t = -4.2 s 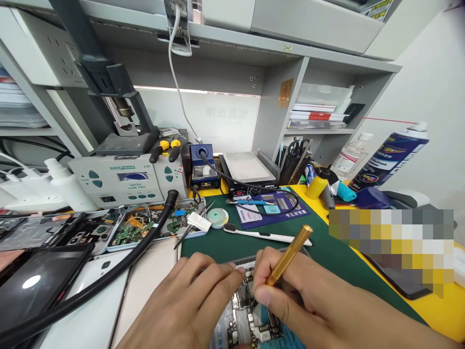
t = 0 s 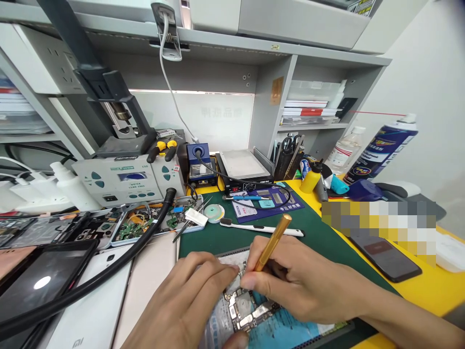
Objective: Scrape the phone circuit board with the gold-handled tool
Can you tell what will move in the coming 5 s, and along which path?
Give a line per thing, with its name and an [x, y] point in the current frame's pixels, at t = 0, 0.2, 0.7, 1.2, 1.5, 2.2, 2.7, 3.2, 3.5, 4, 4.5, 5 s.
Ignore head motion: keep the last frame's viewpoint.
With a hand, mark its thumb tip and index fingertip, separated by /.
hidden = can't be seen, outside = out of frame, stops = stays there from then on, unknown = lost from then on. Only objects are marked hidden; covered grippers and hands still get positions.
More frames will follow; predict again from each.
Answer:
left hand: [246, 325]/[242, 268] [242, 324]/[241, 271] [228, 320]/[237, 275] [231, 319]/[240, 274] [231, 321]/[239, 275] [231, 320]/[240, 275] [230, 323]/[238, 278] [231, 319]/[241, 275] [231, 319]/[242, 273] [231, 323]/[238, 275] stops
right hand: [244, 280]/[253, 286] [247, 271]/[260, 276] [247, 272]/[257, 280] [248, 279]/[260, 288] [244, 278]/[253, 282] [244, 283]/[252, 287] [246, 275]/[261, 281] [242, 274]/[254, 279] [245, 272]/[259, 280] [247, 282]/[259, 290] [242, 280]/[250, 284] [241, 278]/[253, 281]

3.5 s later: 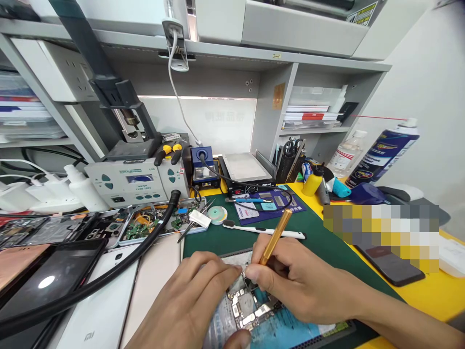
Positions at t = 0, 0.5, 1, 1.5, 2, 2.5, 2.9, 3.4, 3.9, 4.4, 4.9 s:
gold-handled scraping tool: [272, 242] [278, 252] [268, 249] [270, 246] [275, 246] [269, 244] [271, 241] [272, 242] [267, 243] [264, 240] [260, 243]
right hand: [248, 271]/[261, 280] [250, 281]/[261, 289] [244, 279]/[253, 283] [243, 277]/[255, 280] [250, 274]/[260, 285] [245, 275]/[254, 281] [247, 270]/[256, 280] [247, 271]/[257, 281] [245, 272]/[253, 282] [245, 271]/[249, 276] [244, 273]/[243, 278]

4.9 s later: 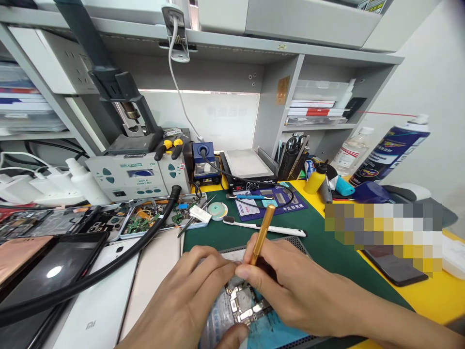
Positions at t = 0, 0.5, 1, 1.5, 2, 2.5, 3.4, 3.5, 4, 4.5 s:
gold-handled scraping tool: [260, 239] [263, 240] [267, 236] [261, 235] [262, 240] [267, 238] [269, 247] [270, 244] [274, 242] [275, 246]
left hand: [229, 311]/[245, 270] [230, 309]/[246, 269] [227, 312]/[243, 270] [226, 313]/[244, 271] [227, 314]/[246, 273] [229, 309]/[245, 267] [237, 317]/[246, 270] [242, 321]/[245, 269] [229, 308]/[244, 268] [231, 317]/[244, 274]
right hand: [243, 269]/[242, 274] [245, 269]/[247, 277] [246, 265]/[246, 272] [243, 268]/[244, 272] [239, 270]/[247, 274] [246, 265]/[253, 277] [242, 278]/[253, 281] [243, 275]/[255, 281] [246, 270]/[258, 281] [248, 275]/[258, 287]

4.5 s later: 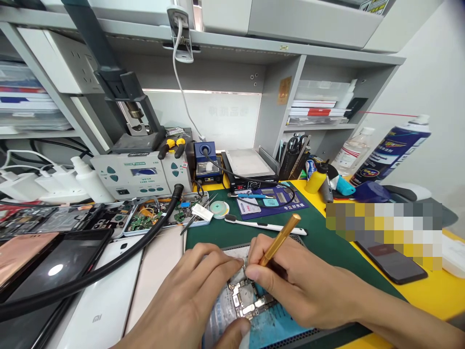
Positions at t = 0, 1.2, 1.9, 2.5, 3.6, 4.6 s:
right hand: [251, 271]/[260, 282] [252, 266]/[262, 278] [253, 273]/[262, 285] [246, 275]/[253, 281] [251, 272]/[262, 284] [244, 279]/[255, 284]

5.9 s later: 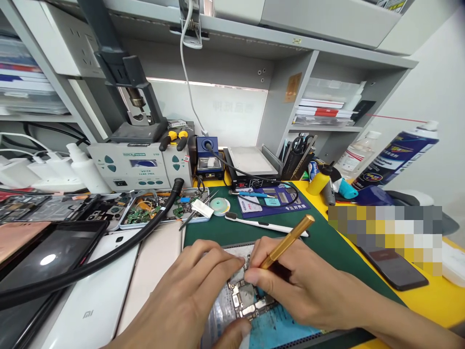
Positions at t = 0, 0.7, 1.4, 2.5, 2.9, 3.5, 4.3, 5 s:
gold-handled scraping tool: [283, 246] [285, 239] [285, 250] [293, 250] [293, 261] [291, 248] [291, 248] [289, 222]
right hand: [248, 275]/[257, 281] [250, 265]/[261, 281] [244, 282]/[257, 286] [251, 275]/[258, 285] [242, 288]/[260, 289] [252, 273]/[262, 286] [255, 273]/[267, 285] [260, 238]/[268, 259]

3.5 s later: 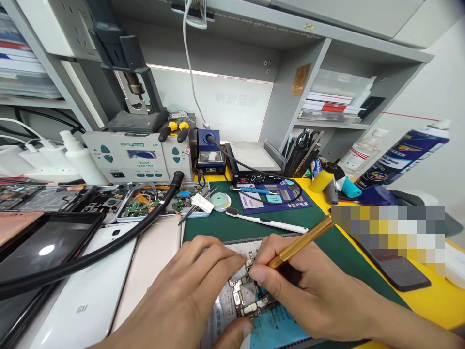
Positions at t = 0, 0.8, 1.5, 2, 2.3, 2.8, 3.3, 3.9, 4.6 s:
gold-handled scraping tool: [296, 246] [296, 246] [295, 219] [301, 221] [312, 226] [317, 200] [336, 182] [342, 172] [282, 193]
phone circuit board: [251, 289] [251, 289] [251, 289] [251, 289] [251, 289] [251, 289] [256, 271] [251, 219] [263, 220]
left hand: [229, 311]/[248, 268] [232, 303]/[250, 263] [235, 302]/[246, 261] [239, 284]/[251, 265] [249, 274]/[257, 288] [238, 301]/[248, 255] [236, 290]/[242, 243] [242, 223]/[237, 199] [236, 255]/[234, 212]
right hand: [255, 271]/[265, 285] [258, 272]/[270, 285] [264, 235]/[272, 257] [262, 251]/[274, 257] [270, 259]/[274, 260] [280, 205]/[280, 225] [295, 183]/[285, 199] [305, 171]/[292, 182] [288, 216]/[288, 210]

